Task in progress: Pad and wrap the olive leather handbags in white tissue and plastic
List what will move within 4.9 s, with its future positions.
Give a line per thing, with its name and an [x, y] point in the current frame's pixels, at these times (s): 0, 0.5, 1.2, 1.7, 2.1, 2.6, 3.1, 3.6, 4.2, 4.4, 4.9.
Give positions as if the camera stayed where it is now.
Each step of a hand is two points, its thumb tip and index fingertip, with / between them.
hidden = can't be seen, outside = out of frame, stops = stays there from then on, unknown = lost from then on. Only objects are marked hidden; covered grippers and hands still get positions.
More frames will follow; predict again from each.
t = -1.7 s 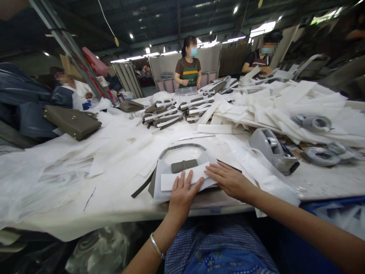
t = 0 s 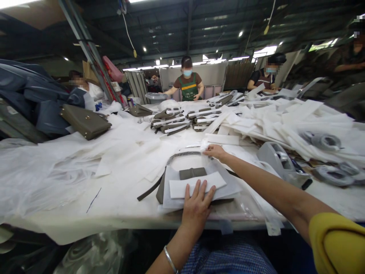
white foam wrapping strip: [206, 148] [215, 166] [217, 183] [220, 190] [220, 190] [217, 180] [217, 181] [224, 221] [231, 229] [224, 200] [219, 188]
left hand: [212, 204]/[215, 187] [210, 202]/[215, 185] [212, 199]/[220, 185] [216, 201]/[220, 188] [217, 201]/[220, 189] [220, 205]/[220, 186] [216, 198]/[221, 188] [215, 198]/[221, 188] [216, 199]/[221, 189] [217, 199]/[221, 191] [214, 197]/[217, 190]
right hand: [201, 153]/[204, 152] [219, 168]/[218, 168] [231, 202]/[225, 200] [204, 175]/[200, 169] [207, 175]/[208, 177] [225, 195]/[217, 184] [238, 215]/[231, 200] [233, 219]/[219, 216] [246, 229]/[229, 227] [233, 198]/[224, 199] [212, 181]/[213, 181]

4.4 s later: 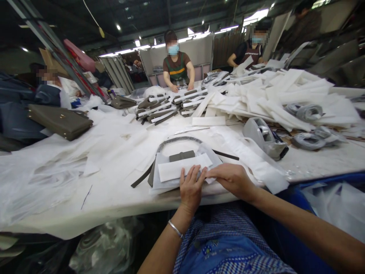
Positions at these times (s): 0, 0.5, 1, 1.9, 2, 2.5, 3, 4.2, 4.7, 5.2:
white foam wrapping strip: [210, 177] [205, 167] [205, 162] stops
right hand: [213, 175]/[206, 177] [198, 162]/[200, 162] [210, 155]/[207, 153] unknown

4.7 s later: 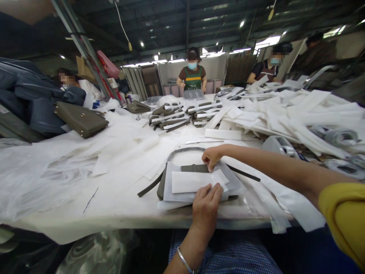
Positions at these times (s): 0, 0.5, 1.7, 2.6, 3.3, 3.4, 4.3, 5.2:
olive leather handbag: [196, 178] [196, 179] [204, 176] [198, 166] [197, 162] [196, 161] [202, 173] [211, 181]
white foam wrapping strip: [219, 180] [220, 181] [227, 174] [218, 152] [214, 151] [212, 149] hidden hidden
white foam wrapping strip: hidden hidden hidden [268, 206] [235, 208] [230, 205] hidden [191, 153]
right hand: [211, 173]/[209, 167] [209, 178]/[209, 171] [237, 198]/[229, 190] [254, 183]/[248, 174] [233, 195]/[228, 189] [223, 192]/[220, 177] [203, 161]/[201, 161] [187, 153]/[189, 154]

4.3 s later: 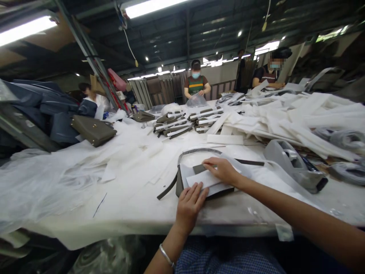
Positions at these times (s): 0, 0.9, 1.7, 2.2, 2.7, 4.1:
olive leather handbag: [204, 177] [213, 185] [213, 183] [217, 182] [217, 183] [214, 182]
white foam wrapping strip: hidden hidden [237, 174] [239, 181] [242, 184] [238, 180]
white foam wrapping strip: hidden [193, 158] [189, 161] [197, 185] [198, 185] [197, 190]
left hand: [201, 197]/[207, 189] [204, 206]/[212, 199] [206, 207]/[211, 198] [200, 210]/[202, 199] [199, 205]/[204, 195] [203, 208]/[206, 196]
right hand: [205, 166]/[203, 166] [190, 158]/[192, 159] [189, 165]/[187, 166] [208, 196]/[196, 197] [203, 208]/[197, 209] [205, 189]/[198, 185]

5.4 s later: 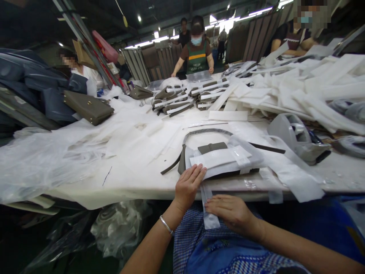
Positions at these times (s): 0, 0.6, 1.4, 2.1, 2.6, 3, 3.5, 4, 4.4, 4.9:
olive leather handbag: [216, 158] [214, 159] [211, 157] [215, 158] [215, 158] [215, 158] [217, 157] [214, 157] [208, 157] [213, 157]
white foam wrapping strip: [209, 207] [204, 170] [199, 161] [197, 162] [198, 161] [199, 161] [199, 160] [197, 161] stops
left hand: [199, 179]/[206, 170] [200, 181]/[203, 175] [197, 176]/[203, 165] [193, 174]/[203, 164] unknown
right hand: [217, 212]/[206, 213] [207, 164]/[201, 166] [198, 155]/[199, 154] [304, 130]/[312, 136] [310, 124]/[312, 129] [344, 144]/[337, 149] [336, 168]/[333, 170] [301, 161]/[284, 165] [212, 163]/[217, 161] [200, 160]/[202, 158]

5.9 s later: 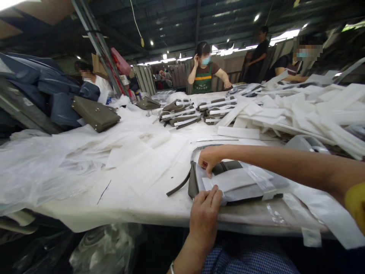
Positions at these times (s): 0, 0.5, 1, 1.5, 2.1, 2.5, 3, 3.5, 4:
olive leather handbag: [231, 178] [230, 178] [232, 179] [230, 180] [228, 176] [225, 170] [229, 168] [233, 166] [240, 171]
white foam wrapping strip: [262, 180] [263, 182] [267, 190] [263, 183] [258, 176] [261, 154] [264, 152] [268, 150] [286, 150]
white foam wrapping strip: [210, 183] [210, 183] [212, 182] [212, 181] [209, 179] [213, 177] [217, 176] [221, 175] [231, 183]
plastic-wrapped coiled strap: outside outside outside outside outside outside outside outside [229, 139]
left hand: [216, 202]/[221, 190] [218, 201]/[222, 189] [212, 204]/[220, 189] [213, 206]/[224, 192] [199, 161]/[188, 156] [210, 168]/[182, 148] unknown
right hand: [209, 177]/[208, 169] [203, 166]/[205, 165] [203, 179]/[206, 172] [206, 164]/[207, 166] [274, 178]/[270, 165] [296, 163]/[288, 150] outside [359, 155]/[356, 148] [222, 156]/[216, 148]

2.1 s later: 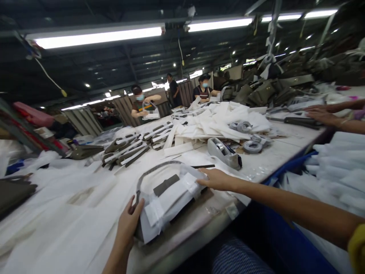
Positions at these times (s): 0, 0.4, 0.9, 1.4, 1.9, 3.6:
olive leather handbag: [171, 197] [158, 196] [157, 194] [156, 192] [151, 198] [162, 193]
white foam wrapping strip: [191, 184] [181, 167] [179, 167] [176, 166] [174, 167] [184, 164]
white foam wrapping strip: [154, 211] [147, 210] [147, 208] [146, 207] [146, 213] [155, 208]
plastic-wrapped coiled strap: [253, 146] [253, 146] [252, 145] [217, 139] [138, 174] [144, 161]
left hand: [142, 197]/[134, 196] [136, 205]/[110, 197] unknown
right hand: [197, 181]/[197, 170] [202, 164]/[197, 156] [247, 149]/[252, 151] [218, 149]/[218, 144] [146, 187]/[143, 181] [244, 154]/[246, 151]

